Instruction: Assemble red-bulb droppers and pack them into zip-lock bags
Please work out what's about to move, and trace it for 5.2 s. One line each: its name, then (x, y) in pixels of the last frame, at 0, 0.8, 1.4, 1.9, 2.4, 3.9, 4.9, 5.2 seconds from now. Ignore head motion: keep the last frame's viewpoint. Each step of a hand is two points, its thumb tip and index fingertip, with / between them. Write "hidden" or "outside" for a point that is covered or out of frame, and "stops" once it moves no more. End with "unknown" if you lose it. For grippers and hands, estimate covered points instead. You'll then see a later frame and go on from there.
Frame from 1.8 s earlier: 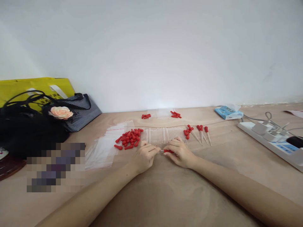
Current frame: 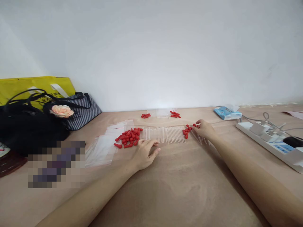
red rubber bulb: (187, 127) (187, 127) (173, 137) (166, 151) (166, 145) (167, 148) (167, 147) (170, 144)
clear glass dropper tube: hidden hidden hidden (152, 131) (158, 144) (159, 148) (159, 147) (161, 145)
left hand: (159, 149)/(159, 145) (152, 145)/(151, 146) (151, 132)/(147, 132) (152, 129)/(149, 129) (154, 146)/(157, 145) (155, 149)/(162, 150) (159, 149)/(163, 148) (156, 147)/(158, 148)
right hand: (192, 127)/(196, 125) (195, 129)/(193, 128) (176, 138)/(177, 137) (164, 155)/(166, 152) (167, 147)/(163, 145) (165, 151)/(163, 152) (164, 150)/(161, 150) (168, 147)/(166, 146)

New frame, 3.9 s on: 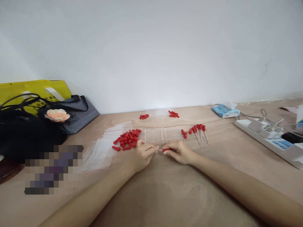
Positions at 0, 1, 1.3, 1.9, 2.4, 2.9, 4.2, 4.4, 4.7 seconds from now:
red rubber bulb: (166, 149) (166, 148) (169, 145) (170, 142) (184, 118) (194, 126) (186, 129) stops
clear glass dropper tube: (158, 149) (157, 148) (160, 146) (161, 146) (185, 131) (198, 137) (193, 139) stops
red rubber bulb: (190, 131) (190, 131) (190, 131) (190, 131) (190, 131) (190, 131) (172, 145) (171, 141) (168, 143)
clear glass dropper tube: hidden hidden hidden hidden hidden hidden (161, 132) (159, 128) (157, 145)
left hand: (154, 151)/(161, 151) (158, 150)/(162, 150) (155, 148)/(157, 149) (156, 148)/(157, 151) (160, 151)/(160, 151) (159, 150)/(160, 153) (163, 132)/(160, 132) (161, 129)/(159, 131) (153, 145)/(156, 145)
right hand: (164, 152)/(162, 153) (163, 151)/(160, 151) (166, 148)/(164, 147) (165, 146)/(164, 138) (180, 122)/(180, 118) (192, 128)/(193, 125) (170, 148)/(168, 148) (171, 144)/(167, 137) (167, 145)/(164, 144)

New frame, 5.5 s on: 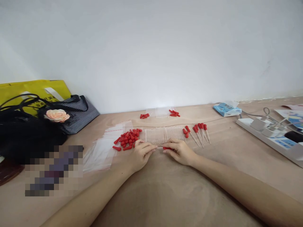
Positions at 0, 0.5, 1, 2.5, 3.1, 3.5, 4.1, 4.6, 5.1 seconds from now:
red rubber bulb: (167, 148) (167, 151) (166, 153) (167, 152) (167, 150) (169, 138) (192, 124) stops
clear glass dropper tube: (158, 148) (159, 152) (159, 153) (160, 151) (160, 150) (161, 146) (196, 136) stops
left hand: (155, 149)/(159, 149) (154, 152)/(160, 152) (153, 152)/(160, 153) (157, 150)/(159, 154) (157, 150)/(159, 154) (158, 151)/(161, 149) (159, 151)/(160, 152) (148, 144)/(147, 146) (148, 139)/(143, 139)
right hand: (165, 151)/(160, 148) (165, 155)/(163, 153) (165, 155)/(164, 154) (166, 154)/(164, 152) (165, 154)/(162, 152) (165, 144)/(166, 139) (190, 127)/(191, 120) (186, 136)/(186, 134) (185, 137)/(188, 136)

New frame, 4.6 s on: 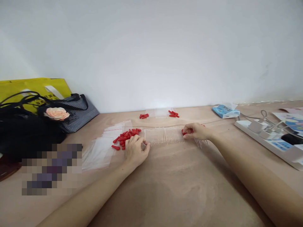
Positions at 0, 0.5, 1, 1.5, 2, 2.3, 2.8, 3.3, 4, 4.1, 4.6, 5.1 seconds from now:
red rubber bulb: (185, 134) (187, 133) (168, 140) (169, 139) (167, 144) (164, 146) (165, 149) (166, 149) (166, 146) (166, 147) (166, 150) (167, 146)
clear glass dropper tube: hidden hidden (145, 132) (149, 128) (157, 145) (157, 147) (158, 148) stops
left hand: (147, 144)/(146, 145) (147, 139)/(142, 139) (146, 132)/(143, 136) (149, 129)/(147, 132) (152, 146)/(156, 146) (152, 146)/(156, 149) (152, 147)/(158, 149) (153, 148)/(159, 150) (156, 146)/(158, 147) (156, 147)/(158, 148) (156, 148)/(158, 152) (157, 148)/(158, 150)
right hand: (184, 137)/(185, 135) (183, 137)/(187, 137) (168, 143)/(169, 142) (169, 142)/(167, 139) (166, 147)/(164, 145) (164, 150)/(160, 147) (163, 151)/(162, 152) (163, 151)/(163, 152) (166, 148)/(165, 145) (165, 148)/(164, 147) (164, 152)/(163, 150) (166, 148)/(165, 147)

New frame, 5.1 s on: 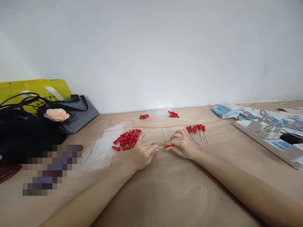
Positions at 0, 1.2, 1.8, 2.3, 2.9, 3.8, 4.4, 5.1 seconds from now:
red rubber bulb: (168, 146) (194, 125) hidden hidden hidden hidden hidden hidden
clear glass dropper tube: (160, 148) (199, 136) hidden hidden hidden hidden hidden hidden
red rubber bulb: (183, 131) (183, 131) (184, 130) (186, 128) (181, 137) (163, 149) (162, 151) (163, 151)
clear glass dropper tube: hidden hidden hidden (166, 134) (167, 130) (156, 149) stops
left hand: (157, 148)/(159, 151) (155, 147)/(155, 147) (150, 143)/(145, 139) (168, 132)/(161, 131) (166, 129)/(163, 131) (154, 150)/(156, 151) (154, 151)/(158, 153) (156, 152)/(159, 154)
right hand: (167, 148)/(166, 147) (192, 125)/(192, 123) (182, 131)/(186, 134) (183, 129)/(184, 131) (175, 137)/(177, 139) (163, 151)/(159, 150) (163, 153)/(160, 153) (161, 153)/(160, 152)

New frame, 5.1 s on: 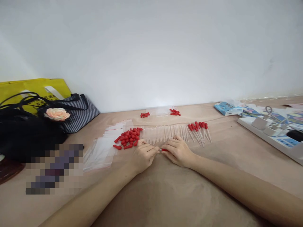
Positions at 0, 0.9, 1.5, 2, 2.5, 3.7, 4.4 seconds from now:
red rubber bulb: (164, 150) (167, 149) (168, 143) (167, 138) (175, 120) (189, 127) hidden
clear glass dropper tube: (158, 150) (159, 150) (159, 147) (159, 145) (177, 134) (191, 138) hidden
clear glass dropper tube: hidden hidden hidden hidden hidden (187, 133) (187, 125)
left hand: (158, 151)/(161, 153) (157, 149)/(157, 152) (157, 149)/(158, 151) (157, 147)/(159, 149) (159, 151)/(161, 144) (138, 132)/(136, 134) (144, 127)/(146, 129)
right hand: (163, 152)/(162, 151) (166, 151)/(164, 151) (165, 148)/(163, 140) (163, 142)/(164, 136) (174, 125)/(173, 123) (191, 133)/(192, 133) (190, 130)/(191, 132)

